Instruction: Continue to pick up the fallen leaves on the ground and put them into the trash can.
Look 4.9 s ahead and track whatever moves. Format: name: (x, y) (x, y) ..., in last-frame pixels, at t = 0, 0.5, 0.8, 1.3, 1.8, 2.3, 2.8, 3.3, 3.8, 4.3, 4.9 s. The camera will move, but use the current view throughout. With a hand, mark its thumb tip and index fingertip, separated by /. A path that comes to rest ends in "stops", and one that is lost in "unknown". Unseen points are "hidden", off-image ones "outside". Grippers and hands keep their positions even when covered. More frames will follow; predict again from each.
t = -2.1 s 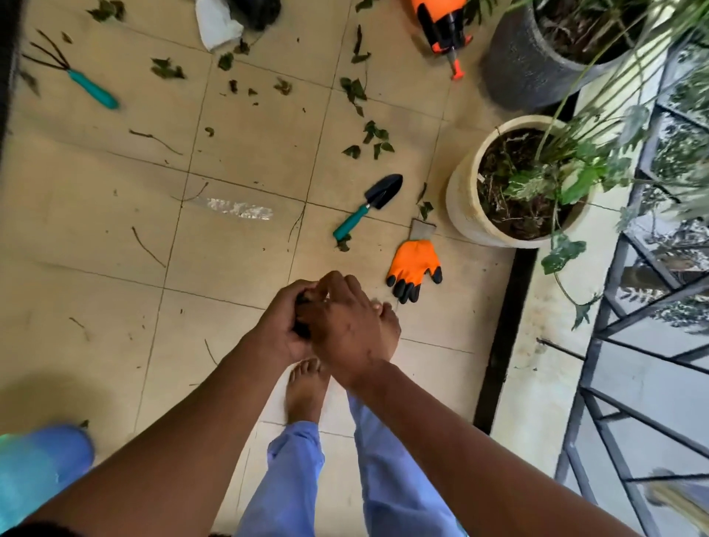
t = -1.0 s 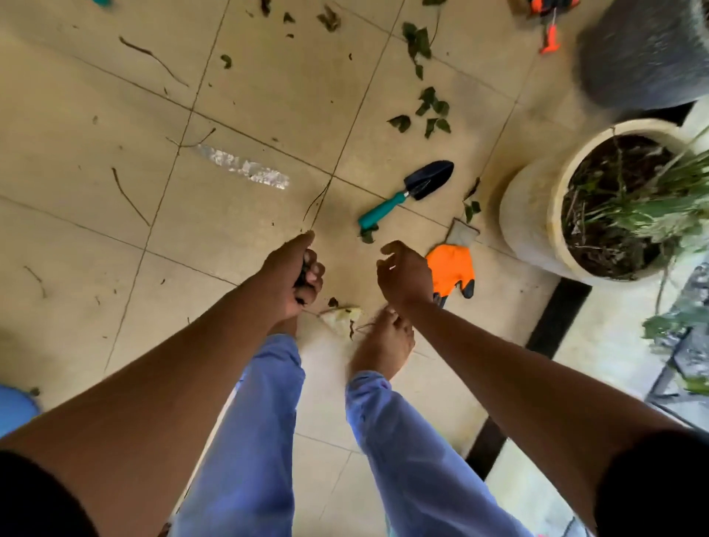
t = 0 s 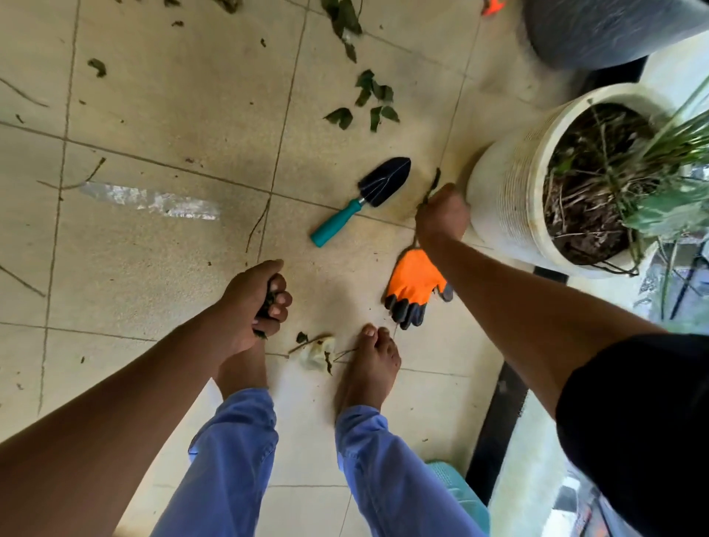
bunch of green leaves: (265, 307) (264, 297) (266, 284) (270, 278) (268, 276) (266, 274) (246, 349) (231, 353) (192, 363) (164, 370) (160, 364)
left hand: (281, 263)/(272, 287) (281, 258)/(271, 279) (277, 243)/(270, 266) (286, 236)/(324, 241) (273, 223)/(272, 274) (268, 253)/(259, 277) (273, 281)/(244, 321) (264, 293)/(238, 338) (214, 287)/(179, 332) (154, 287)/(153, 335) (139, 290)/(132, 336)
right hand: (436, 208)/(438, 200) (431, 207)/(425, 197) (398, 199)/(391, 192) (287, 275)/(272, 270) (273, 295)/(239, 263) (256, 350)/(233, 337) (279, 350)/(250, 324) (260, 333)/(236, 317) (243, 419)/(188, 382) (296, 342)/(302, 335) (299, 325)/(298, 316)

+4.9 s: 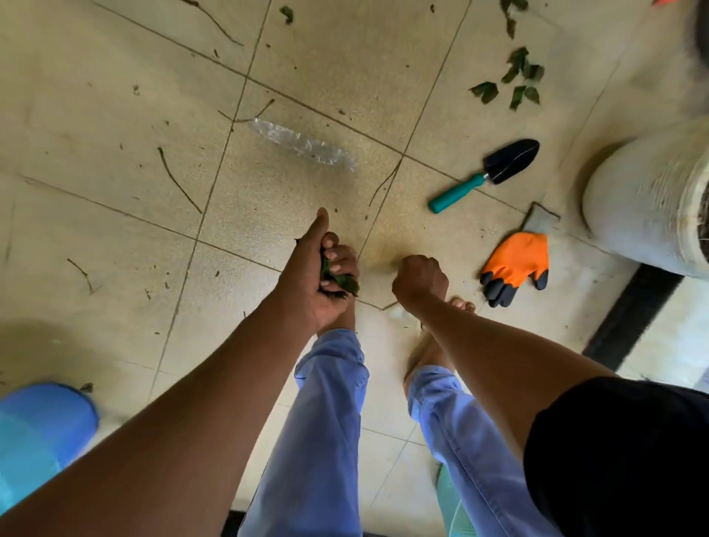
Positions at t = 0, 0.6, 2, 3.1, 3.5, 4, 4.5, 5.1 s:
bunch of green leaves: (336, 277) (341, 269) outside outside (405, 38) (429, 20) outside outside
cluster of green leaves: (523, 75) (523, 75) (523, 75) (523, 75) (521, 76) (554, 35) outside hidden
left hand: (324, 213)/(327, 247) (334, 205)/(336, 238) outside outside (430, 14)/(422, 4) outside outside outside
right hand: (407, 280)/(404, 273) (401, 274)/(396, 268) outside (529, 79)/(539, 64) (523, 90)/(535, 82) (546, 50)/(550, 46) outside outside

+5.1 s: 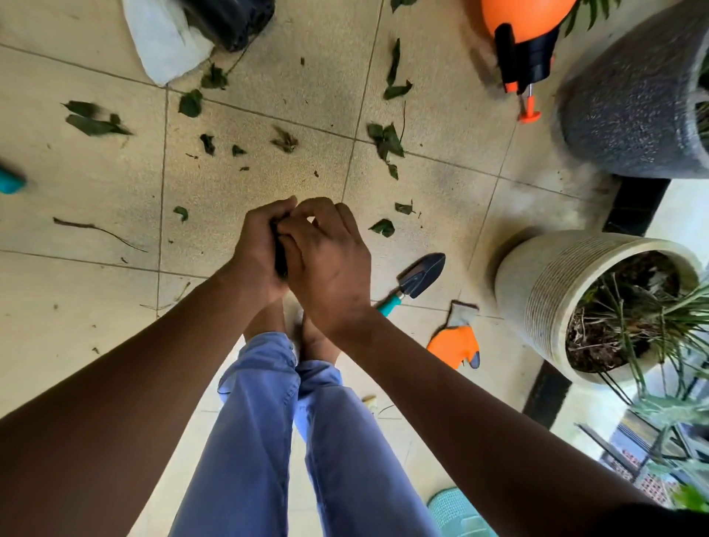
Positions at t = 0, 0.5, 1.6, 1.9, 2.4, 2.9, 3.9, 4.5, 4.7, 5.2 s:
bunch of green leaves: (280, 249) (283, 248) (284, 235) (283, 219) (271, 228) (273, 186) (261, 201) (249, 195) (249, 190) (242, 208)
green leaf sprig: (385, 141) (385, 141) (385, 141) (387, 144) (396, 180) (276, 197) hidden hidden hidden hidden
left hand: (294, 203)/(304, 218) (302, 208)/(287, 227) (307, 200)/(292, 215) (306, 185)/(290, 200) (292, 192)/(277, 208) (295, 148)/(287, 171) (278, 168)/(263, 181) (268, 166)/(250, 178) (271, 163)/(252, 173) (259, 177)/(241, 190)
right hand: (298, 238)/(292, 238) (381, 218)/(391, 203) (404, 189)/(414, 167) (401, 160)/(397, 120) (397, 183)/(400, 177) (281, 197)/(280, 185) (382, 172)/(363, 130) (402, 113)/(392, 112) (403, 100)/(392, 75) (402, 98)/(384, 93)

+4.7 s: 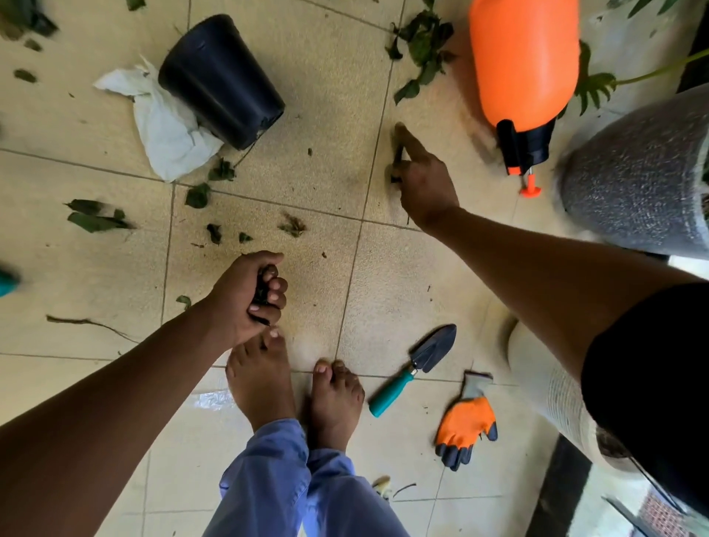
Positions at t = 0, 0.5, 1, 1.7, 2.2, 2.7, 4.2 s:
bunch of green leaves: (260, 291) (252, 310) (248, 332) (147, 440) (52, 432) hidden (150, 300)
curled green leaf: (397, 175) (394, 173) (248, 328) hidden hidden hidden hidden
left hand: (282, 258)/(264, 277) (269, 273)/(253, 294) (255, 293)/(259, 303) (165, 375)/(166, 396) (104, 379)/(86, 404) (32, 390)/(31, 387) (155, 260)/(144, 287)
right hand: (410, 183)/(398, 160) (410, 183)/(391, 179) (244, 320)/(247, 306) (166, 439)/(159, 431) (35, 491)/(72, 449) (39, 463)/(14, 454) (266, 213)/(243, 195)

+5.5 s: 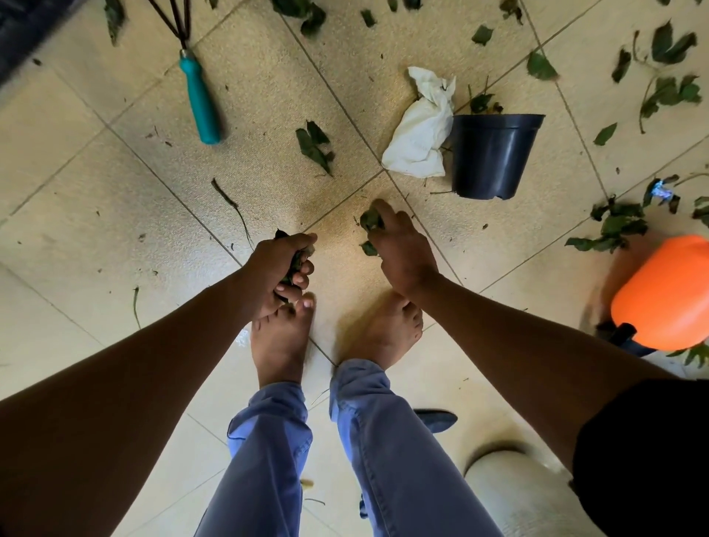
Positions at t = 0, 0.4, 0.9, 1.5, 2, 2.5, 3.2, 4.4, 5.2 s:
bunch of green leaves: (291, 268) (285, 273) (272, 284) (252, 284) (233, 295) (234, 281) (217, 211) (10, 297) hidden
round green leaf: (370, 220) (363, 239) hidden hidden hidden hidden hidden hidden hidden
long green leaf clump: (315, 146) (315, 146) (315, 146) (315, 146) (315, 146) (310, 152) (311, 52) hidden hidden
left hand: (315, 238)/(302, 255) (308, 248)/(292, 264) (295, 255)/(279, 273) (270, 256)/(255, 275) (249, 265)/(233, 284) (249, 252)/(233, 271) (233, 174)/(215, 194) (27, 208)/(24, 231) unknown
right hand: (392, 252)/(381, 241) (394, 250)/(380, 249) (387, 242)/(375, 242) (332, 261)/(322, 266) (328, 184)/(319, 181) (329, 158)/(314, 139) (320, 49)/(313, 48) outside unknown

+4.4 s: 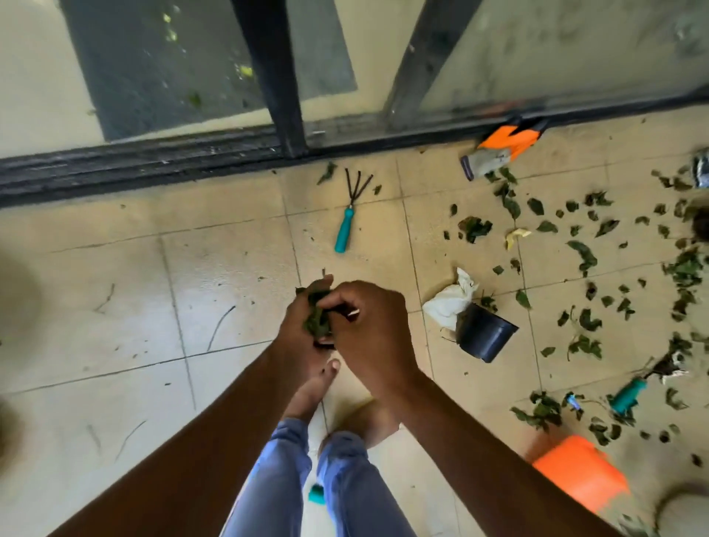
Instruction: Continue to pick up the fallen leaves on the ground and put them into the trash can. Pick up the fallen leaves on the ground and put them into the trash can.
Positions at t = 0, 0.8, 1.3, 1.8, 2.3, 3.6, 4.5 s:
bunch of green leaves: (318, 318) outside outside outside outside hidden hidden
left hand: (330, 285)/(337, 298) outside outside unknown
right hand: (337, 316)/(320, 309) outside outside outside outside (236, 328)/(228, 331) (522, 308)/(515, 296)

